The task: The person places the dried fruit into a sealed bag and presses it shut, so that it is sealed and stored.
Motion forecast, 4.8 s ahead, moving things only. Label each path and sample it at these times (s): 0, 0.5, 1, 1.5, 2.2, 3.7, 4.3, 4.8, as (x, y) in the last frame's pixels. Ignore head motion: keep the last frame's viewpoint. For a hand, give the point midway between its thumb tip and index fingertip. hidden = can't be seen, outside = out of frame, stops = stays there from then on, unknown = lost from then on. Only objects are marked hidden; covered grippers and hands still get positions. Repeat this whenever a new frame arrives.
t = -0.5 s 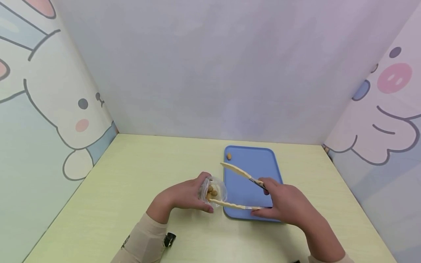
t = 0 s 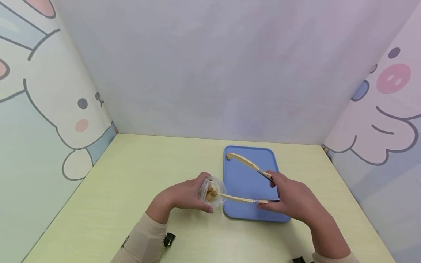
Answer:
cream and steel tongs: (261, 187) (270, 172) (261, 161) (254, 156) (253, 156) (263, 160) (266, 170) (264, 176)
right hand: (264, 196) (275, 177) (265, 165) (257, 158) (258, 161) (270, 169) (274, 179) (273, 187)

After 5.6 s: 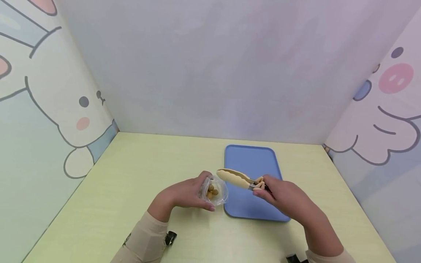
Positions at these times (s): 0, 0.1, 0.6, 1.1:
cream and steel tongs: (253, 185) (251, 186) (245, 194) (246, 196)
right hand: (262, 196) (259, 198) (253, 205) (252, 205)

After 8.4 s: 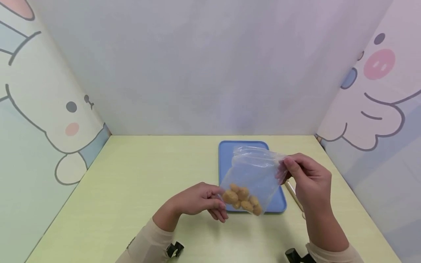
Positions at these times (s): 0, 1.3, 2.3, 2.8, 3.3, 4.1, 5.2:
clear zip bag with dried fruit: (252, 180) (224, 189) (214, 188) (221, 195) (233, 191) (231, 207) (227, 220)
left hand: (221, 209) (212, 174) (190, 164) (204, 173) (221, 183) (221, 206) (226, 218)
right hand: (287, 165) (250, 185) (232, 226) (236, 218) (247, 189) (247, 203) (234, 210)

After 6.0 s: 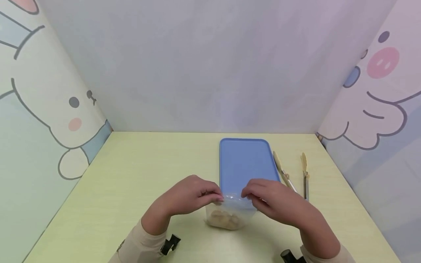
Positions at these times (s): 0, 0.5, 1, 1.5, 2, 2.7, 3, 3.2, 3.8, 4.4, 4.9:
clear zip bag with dried fruit: (229, 211) (229, 210) (229, 214) (225, 206) (227, 203) (229, 203) (229, 204) stops
left hand: (222, 205) (224, 201) (230, 205) (219, 198) (212, 189) (212, 186) (218, 186) (218, 187) (217, 189) (218, 194) (218, 193)
right hand: (247, 201) (250, 204) (241, 207) (247, 200) (251, 187) (254, 189) (250, 189) (249, 188) (255, 192) (248, 192) (249, 196)

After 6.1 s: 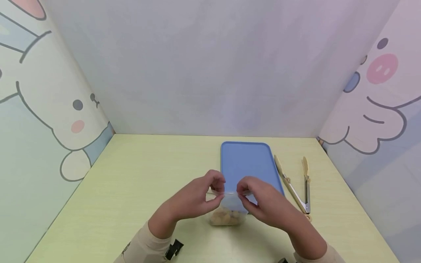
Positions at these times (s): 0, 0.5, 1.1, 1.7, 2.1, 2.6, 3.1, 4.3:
clear zip bag with dried fruit: (228, 208) (228, 209) (229, 209) (229, 210) (229, 209) (229, 204) (227, 204) (204, 182)
left hand: (223, 192) (226, 193) (226, 198) (225, 200) (220, 199) (214, 190) (211, 194) (189, 162)
right hand: (240, 197) (238, 198) (237, 196) (237, 198) (245, 197) (255, 193) (249, 192) (219, 158)

